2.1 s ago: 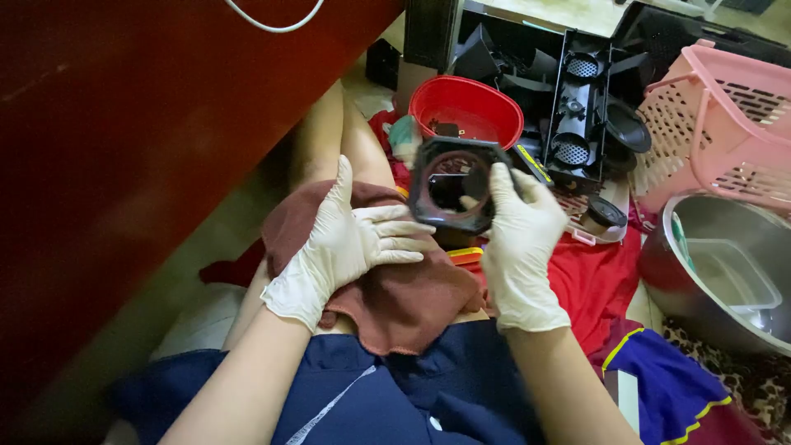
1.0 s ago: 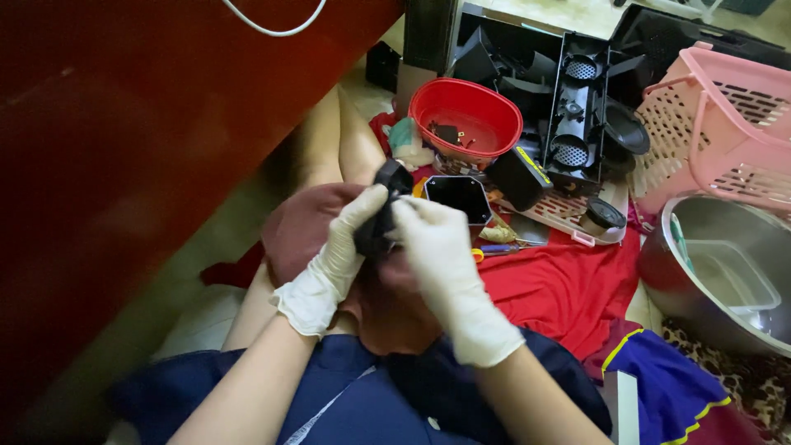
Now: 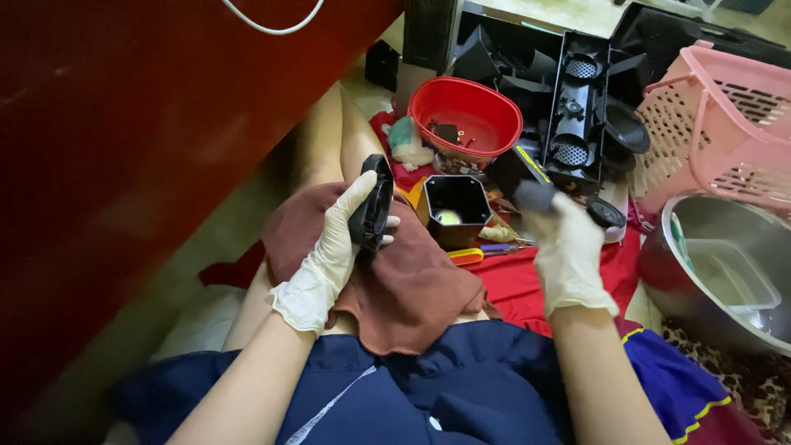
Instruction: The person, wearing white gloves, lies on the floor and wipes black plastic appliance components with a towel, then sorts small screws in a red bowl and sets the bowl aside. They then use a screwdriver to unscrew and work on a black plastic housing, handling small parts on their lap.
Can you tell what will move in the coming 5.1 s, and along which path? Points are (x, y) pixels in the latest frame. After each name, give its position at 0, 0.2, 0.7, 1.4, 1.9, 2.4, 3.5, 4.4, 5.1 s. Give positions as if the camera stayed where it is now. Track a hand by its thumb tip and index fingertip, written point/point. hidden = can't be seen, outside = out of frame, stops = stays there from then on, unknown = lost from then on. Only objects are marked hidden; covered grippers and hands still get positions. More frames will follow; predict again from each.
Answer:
black octagonal cover with red ring: (373, 203) (374, 201) (336, 195) (407, 183) (448, 203) (421, 205) (344, 213) (369, 200) (370, 222)
black plastic box housing: (455, 210) (455, 210) (452, 210) (444, 206) (460, 231) (477, 201) stops
brown towel: (377, 272) (377, 272) (377, 272) (377, 272) (377, 272) (377, 272) (332, 230) (382, 209) (409, 203)
small tan and black sandpaper scrap: (534, 198) (510, 263) stops
left hand: (367, 176)/(378, 184) (370, 174)/(382, 184) (349, 167)/(346, 158) (446, 215)/(383, 143) (461, 241)/(431, 148) (458, 239)/(396, 167) (327, 179)/(338, 178) (350, 152)/(361, 177) (320, 184)/(354, 197)
right hand: (554, 192)/(559, 188) (516, 254)/(537, 260) (442, 211)/(498, 184) (430, 234)/(460, 202) (489, 204)/(477, 216) (423, 270)/(439, 289) (330, 154)/(316, 154) (371, 195)/(390, 149) (448, 142)/(443, 132)

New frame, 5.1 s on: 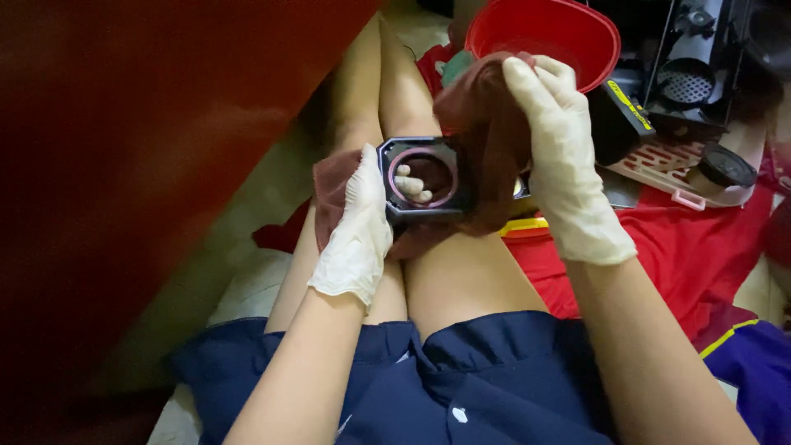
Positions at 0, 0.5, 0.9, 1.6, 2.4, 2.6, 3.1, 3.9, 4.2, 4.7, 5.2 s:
black octagonal cover with red ring: (421, 179) (422, 191) (420, 194) (437, 181) (426, 177) (413, 149) (444, 161) (392, 156) (436, 156) (418, 154) (376, 159)
brown towel: (463, 161) (405, 182) (401, 181) (414, 203) (406, 196) (450, 178) (392, 181) (420, 163) (398, 181) (437, 181) (434, 159)
left hand: (365, 137)/(404, 150) (396, 148)/(418, 159) (384, 152)/(400, 162) (392, 157)/(375, 163) (407, 137)/(422, 170) (399, 130)/(421, 154) (429, 148)/(421, 150) (400, 150)/(403, 143) (399, 153)/(403, 145) (400, 156)/(400, 154) (414, 160)/(413, 155)
right hand: (520, 74)/(514, 61) (420, 131)/(436, 119) (405, 144)/(417, 127) (470, 152)/(486, 146) (445, 152)/(456, 135) (530, 102)/(510, 118) (465, 123)/(450, 120) (400, 175)/(408, 143) (453, 149)/(455, 154) (466, 135)/(454, 118) (382, 203)/(411, 158)

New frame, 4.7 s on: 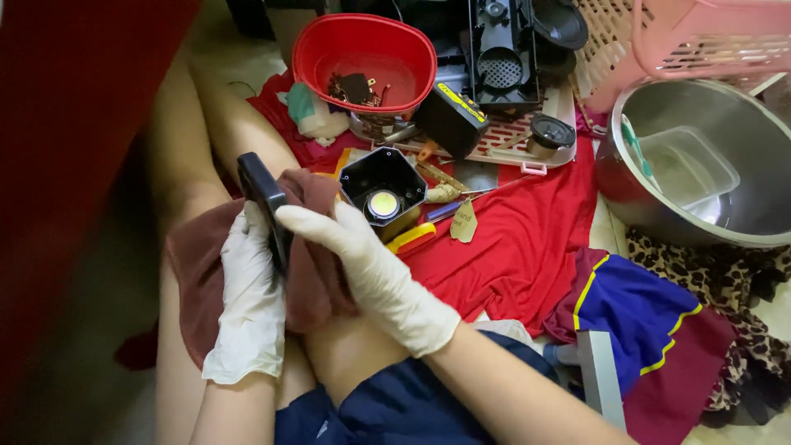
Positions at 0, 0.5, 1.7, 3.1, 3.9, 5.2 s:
black octagonal cover with red ring: (266, 208) (222, 223) (304, 237) (276, 288) (218, 259) (461, 145)
brown towel: (266, 253) (270, 217) (328, 246) (335, 285) (311, 317) (277, 330)
left hand: (261, 205)/(262, 201) (277, 204)/(276, 199) (297, 232)/(290, 230) (248, 234)/(288, 243) (170, 221)/(212, 208) (448, 226)/(416, 153)
right hand: (277, 201)/(275, 173) (219, 287)/(253, 218) (381, 174)/(369, 182) (339, 251)/(327, 228) (264, 336)/(250, 309) (439, 175)/(496, 92)

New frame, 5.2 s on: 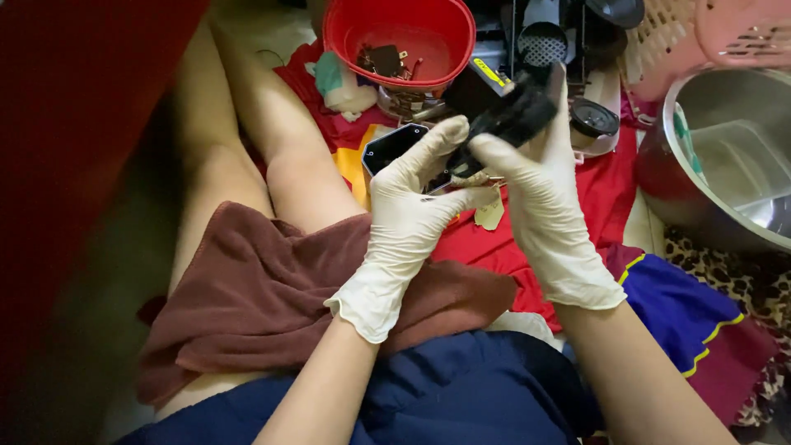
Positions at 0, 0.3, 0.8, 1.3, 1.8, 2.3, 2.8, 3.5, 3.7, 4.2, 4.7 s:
black octagonal cover with red ring: (509, 121) (525, 146) (530, 153) (547, 148) (478, 166) (427, 159) (409, 168) (405, 161) (456, 134) (467, 156) (463, 151)
black plastic box housing: (398, 153) (420, 161) (419, 153) (416, 147) (406, 156) (401, 194) (401, 194) (401, 192) (420, 176) (402, 159) (402, 171)
left hand: (489, 206)/(461, 126) (421, 190)/(397, 131) (408, 209)/(387, 109) (421, 191)/(378, 103) (439, 150)/(351, 141) (359, 168)/(317, 153) (347, 179)/(342, 155) (347, 170)/(345, 155) (362, 149)/(350, 146) (385, 146)/(375, 137) (383, 159)/(398, 147)
right hand: (484, 150)/(553, 66) (571, 131)/(506, 129) (589, 126)/(540, 137) (587, 113)/(556, 112) (505, 110)/(464, 141) (430, 160)/(468, 162) (397, 145)/(456, 126) (365, 198)/(433, 136) (413, 152)/(451, 143) (446, 160)/(469, 100) (452, 147)/(463, 80)

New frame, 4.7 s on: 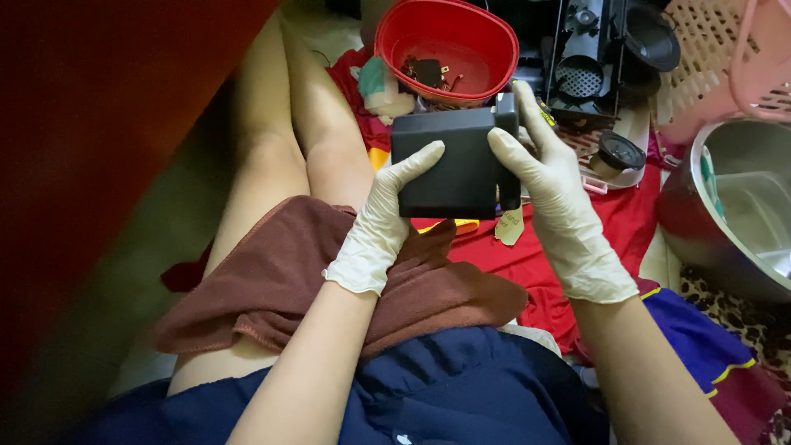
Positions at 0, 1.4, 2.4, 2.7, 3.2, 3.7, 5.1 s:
black octagonal cover with red ring: (507, 151) (505, 133) (496, 124) (487, 124) (474, 118) (429, 170) (422, 160)
black plastic box housing: (445, 164) (444, 165) (437, 162) (430, 156) (432, 157) (425, 185) (418, 183)
left hand: (430, 150)/(439, 143) (438, 155)/(417, 132) (427, 155)/(412, 136) (415, 150)/(405, 133) (390, 153)/(352, 138) (425, 192)/(407, 152) (403, 161)/(390, 156)
right hand: (499, 144)/(514, 84) (495, 137)/(517, 97) (482, 126)/(507, 82) (469, 125)/(499, 76) (441, 163)/(460, 70) (416, 217)/(433, 109) (421, 208)/(440, 123)

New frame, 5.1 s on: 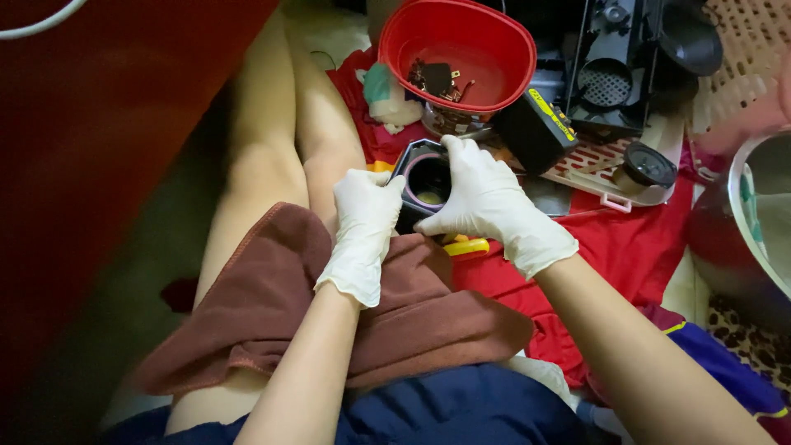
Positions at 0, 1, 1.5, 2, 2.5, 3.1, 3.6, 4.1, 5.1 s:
black octagonal cover with red ring: (428, 180) (429, 185) (453, 169) (527, 170) (514, 163) (514, 156) (510, 156) (506, 142) (498, 153)
black plastic box housing: (423, 204) (424, 209) (436, 200) (455, 182) (448, 179) (448, 181) (446, 180) (445, 177) (439, 178)
left hand: (408, 181)/(395, 175) (404, 179)/(392, 176) (410, 151)/(391, 156) (437, 181)/(413, 140) (427, 177)/(408, 145) (428, 181)/(413, 154) (427, 180)/(412, 155) (426, 178)/(409, 157) (419, 178)/(408, 161)
right hand: (424, 232)/(446, 142) (420, 233)/(451, 152) (434, 210)/(465, 146) (484, 194)/(491, 143) (487, 160)/(503, 106) (489, 153)/(512, 104) (488, 159)/(510, 106) (492, 143)/(505, 106) (467, 154)/(496, 105)

